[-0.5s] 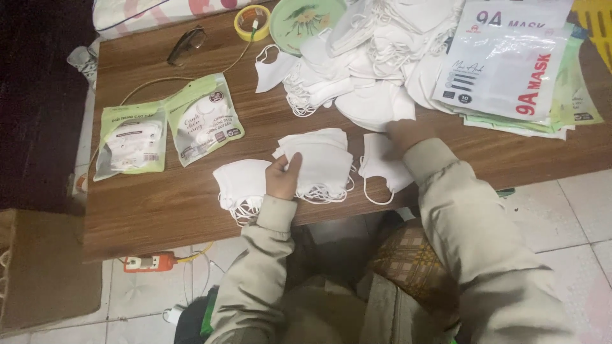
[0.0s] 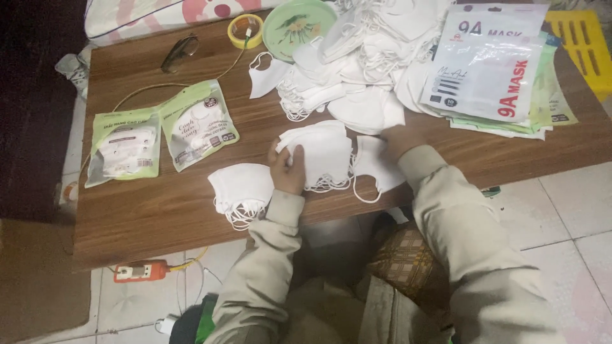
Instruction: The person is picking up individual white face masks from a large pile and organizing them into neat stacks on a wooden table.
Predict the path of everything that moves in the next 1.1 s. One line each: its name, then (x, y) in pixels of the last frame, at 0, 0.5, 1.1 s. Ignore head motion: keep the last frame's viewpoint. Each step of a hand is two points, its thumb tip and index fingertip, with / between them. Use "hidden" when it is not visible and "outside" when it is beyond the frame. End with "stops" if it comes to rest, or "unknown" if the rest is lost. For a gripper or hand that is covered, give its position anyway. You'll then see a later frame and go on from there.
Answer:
stack of white face masks: (318, 153) (300, 158) (298, 168)
single white face mask: (378, 162) (359, 134) (308, 163)
left hand: (298, 146)/(293, 141) (274, 152)/(276, 144) (281, 162)/(284, 152)
right hand: (385, 153)/(383, 139) (358, 129)/(362, 117) (312, 158)/(315, 129)

